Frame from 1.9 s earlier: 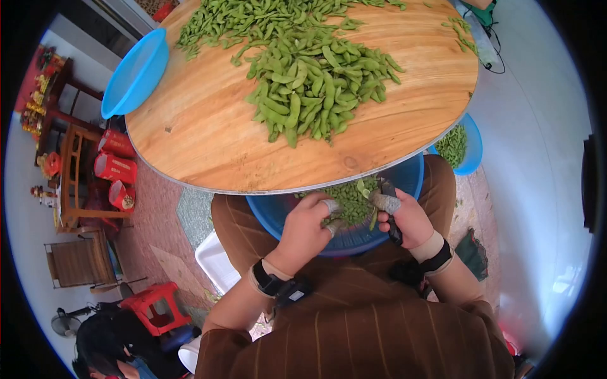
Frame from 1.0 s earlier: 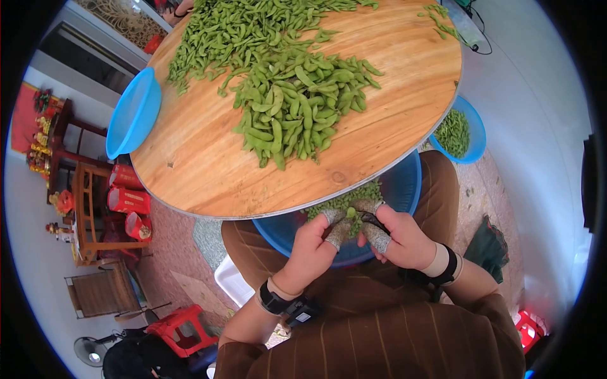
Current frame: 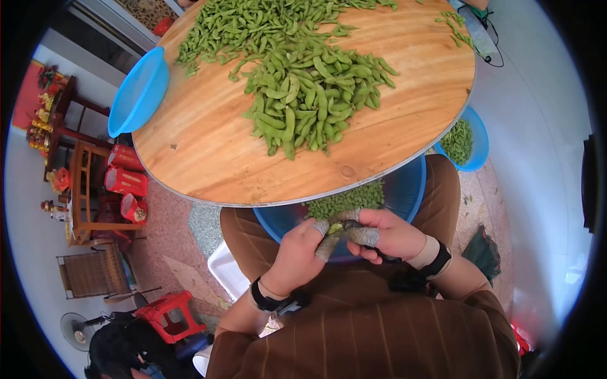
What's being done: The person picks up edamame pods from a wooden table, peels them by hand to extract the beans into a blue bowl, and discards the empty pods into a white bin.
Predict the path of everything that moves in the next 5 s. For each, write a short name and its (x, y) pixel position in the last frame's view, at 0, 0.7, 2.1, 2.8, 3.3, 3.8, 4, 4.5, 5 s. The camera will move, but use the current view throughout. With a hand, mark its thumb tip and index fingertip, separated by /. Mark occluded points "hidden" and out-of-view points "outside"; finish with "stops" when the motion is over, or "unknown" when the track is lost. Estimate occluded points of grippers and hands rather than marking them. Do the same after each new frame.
small black peeling tool: (355, 226) (360, 218) (371, 226) (388, 218) (384, 215) (381, 208) (380, 206) (375, 210) (362, 217)
green edamame pod: hidden hidden hidden (352, 201) (361, 212) (350, 209) (349, 210) (346, 212) (340, 221)
left hand: (334, 238)/(332, 229) (330, 231)/(340, 227) (288, 146)/(281, 131) (341, 218)/(353, 216) (345, 227)/(354, 214) (344, 209)/(351, 217) (344, 223)/(345, 232) (342, 227)/(347, 226) (338, 225)/(344, 218)
right hand: (352, 235)/(335, 225) (365, 232)/(363, 219) (371, 236)/(372, 227) (385, 233)/(373, 204) (380, 225)/(366, 208) (379, 226)/(366, 207) (380, 217)/(377, 202) (364, 224)/(361, 220) (351, 230)/(350, 230)

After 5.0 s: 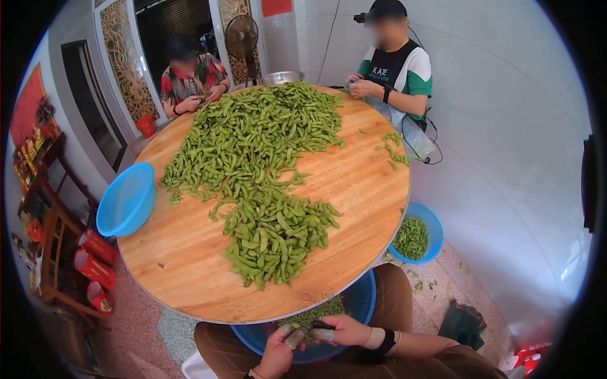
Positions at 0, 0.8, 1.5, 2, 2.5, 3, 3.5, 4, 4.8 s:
small black peeling tool: (322, 326) (319, 319) (328, 319) (339, 318) (323, 322) (327, 320) (331, 320) (336, 306) (343, 294)
green edamame pod: (305, 331) (304, 323) (313, 325) (324, 328) hidden hidden hidden hidden hidden
green edamame pod: hidden hidden hidden hidden hidden hidden hidden (283, 240) (329, 295)
left hand: (304, 333)/(308, 328) (302, 328)/(303, 319) (301, 324)/(309, 322) (319, 327)/(321, 338) (218, 368)/(214, 361) (263, 251)/(257, 244) (260, 246)/(256, 230) (273, 255)/(274, 242) (317, 304)/(320, 295)
right hand: (315, 336)/(315, 336) (323, 328)/(311, 326) (326, 324)/(315, 317) (330, 332)/(330, 325) (326, 328)/(325, 323) (329, 329)/(329, 322) (330, 327)/(330, 320) (335, 318)/(328, 311) (342, 299)/(326, 294)

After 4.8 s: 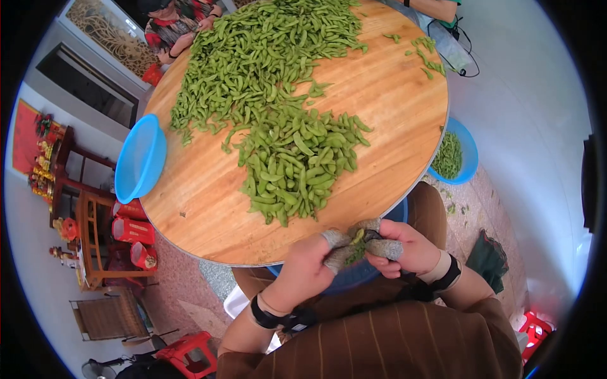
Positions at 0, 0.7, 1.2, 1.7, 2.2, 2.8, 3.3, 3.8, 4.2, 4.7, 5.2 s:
small black peeling tool: (374, 236) (359, 251) (355, 254) (348, 261) (355, 262) (354, 267) (361, 245) (350, 253) (353, 256) (354, 261) (359, 257)
green edamame pod: (358, 237) (342, 252) (339, 263) (314, 275) (292, 285) hidden hidden hidden hidden hidden hidden
green edamame pod: hidden hidden hidden hidden hidden hidden (334, 249) (326, 254) (333, 254) (340, 264) (331, 263)
left hand: (344, 247)/(346, 237) (337, 270)/(336, 261) (333, 275)/(339, 278) (336, 270)/(336, 271) (281, 298)/(288, 298) (279, 204)/(282, 191) (319, 256)/(323, 244) (322, 267)/(329, 256) (329, 267)/(334, 257) (334, 273)/(340, 274) (325, 272)/(331, 275)
right hand: (372, 243)/(353, 235) (358, 261)/(342, 254) (356, 269)/(358, 253) (340, 269)/(342, 257) (353, 271)/(354, 262) (361, 273)/(359, 265) (352, 260)/(349, 258) (344, 270)/(341, 253) (353, 266)/(336, 249) (353, 268)/(337, 260) (359, 267)/(345, 251)

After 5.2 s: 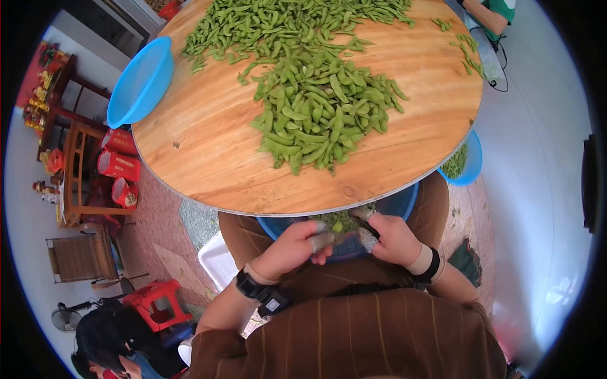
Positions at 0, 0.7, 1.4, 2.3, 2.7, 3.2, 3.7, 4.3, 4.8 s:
small black peeling tool: (368, 227) (369, 232) (383, 206) (374, 211) (375, 217) (373, 218) (380, 224) (365, 227) (360, 220)
green edamame pod: hidden hidden (356, 220) (352, 203) (360, 215) (354, 214) (360, 229) (335, 230) hidden
left hand: (331, 236)/(335, 241) (326, 154)/(340, 136) (353, 233)/(356, 216) (341, 225)/(342, 192) (347, 226)/(344, 202) (338, 232)/(347, 214) (344, 242)/(352, 238) (320, 241)/(327, 237) (342, 248)/(345, 240)
right hand: (365, 238)/(354, 218) (363, 242)/(365, 230) (379, 219)/(372, 213) (372, 227)/(357, 213) (378, 229)/(361, 221) (366, 229)/(357, 224) (364, 236)/(364, 217) (365, 234)/(363, 220) (347, 231)/(347, 233)

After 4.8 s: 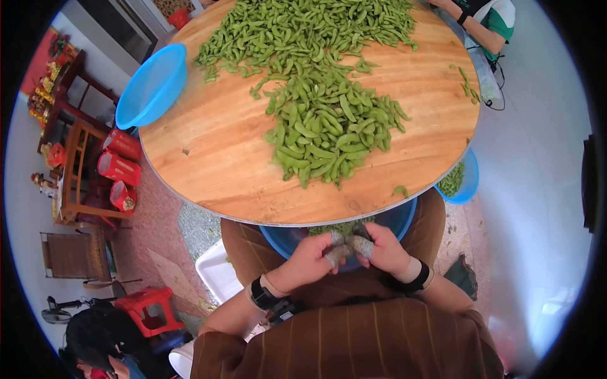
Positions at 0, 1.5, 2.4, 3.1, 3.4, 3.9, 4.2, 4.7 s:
small black peeling tool: (362, 231) (420, 211) (380, 219) (380, 222) (383, 234) (370, 229) (373, 228) (374, 242)
green edamame pod: (401, 190) (401, 190) (348, 223) (355, 229) (356, 242) (345, 217) (347, 217) (349, 239)
left hand: (346, 258)/(348, 250) (233, 266)/(223, 248) (339, 232)/(348, 225) (350, 237)/(357, 234) (347, 241)/(357, 249) (343, 230)/(345, 218) (341, 232)/(342, 218) (344, 237)/(355, 240)
right hand: (351, 242)/(350, 244) (403, 211)/(405, 200) (368, 235)/(367, 223) (369, 234)/(366, 228) (368, 248)/(365, 230) (367, 247)/(356, 226) (370, 241)/(354, 209) (366, 249)/(349, 231)

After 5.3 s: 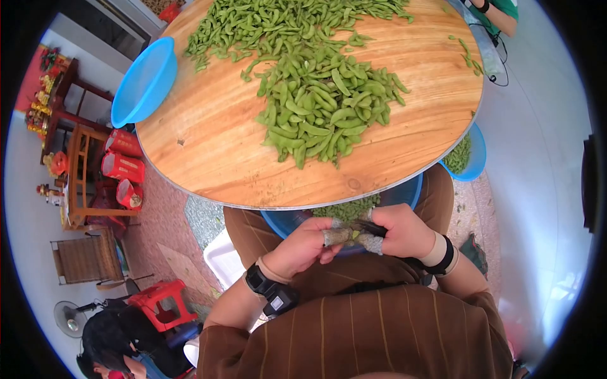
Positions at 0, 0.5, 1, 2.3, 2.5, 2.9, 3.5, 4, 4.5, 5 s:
small black peeling tool: (372, 228) (365, 206) (367, 215) (365, 225) (365, 226) (367, 214) (373, 223) (369, 227) (374, 205) (375, 206)
green edamame pod: (355, 234) (354, 217) (339, 212) (339, 227) (303, 237) (233, 253) hidden hidden hidden hidden
left hand: (346, 232)/(347, 238) (340, 239)/(344, 227) (334, 225)/(341, 214) (328, 226)/(338, 228) (330, 231)/(335, 230) (228, 259)/(229, 246) (278, 162)/(282, 144) (264, 141)/(262, 123) (340, 214)/(342, 197) (343, 216)/(349, 201)
right hand: (361, 242)/(366, 229) (356, 222)/(353, 222) (365, 231)/(362, 211) (362, 235)/(344, 218) (359, 236)/(358, 224) (358, 228)/(357, 210) (366, 235)/(373, 226) (360, 238)/(366, 227) (371, 222)/(360, 203) (373, 220)/(355, 199)

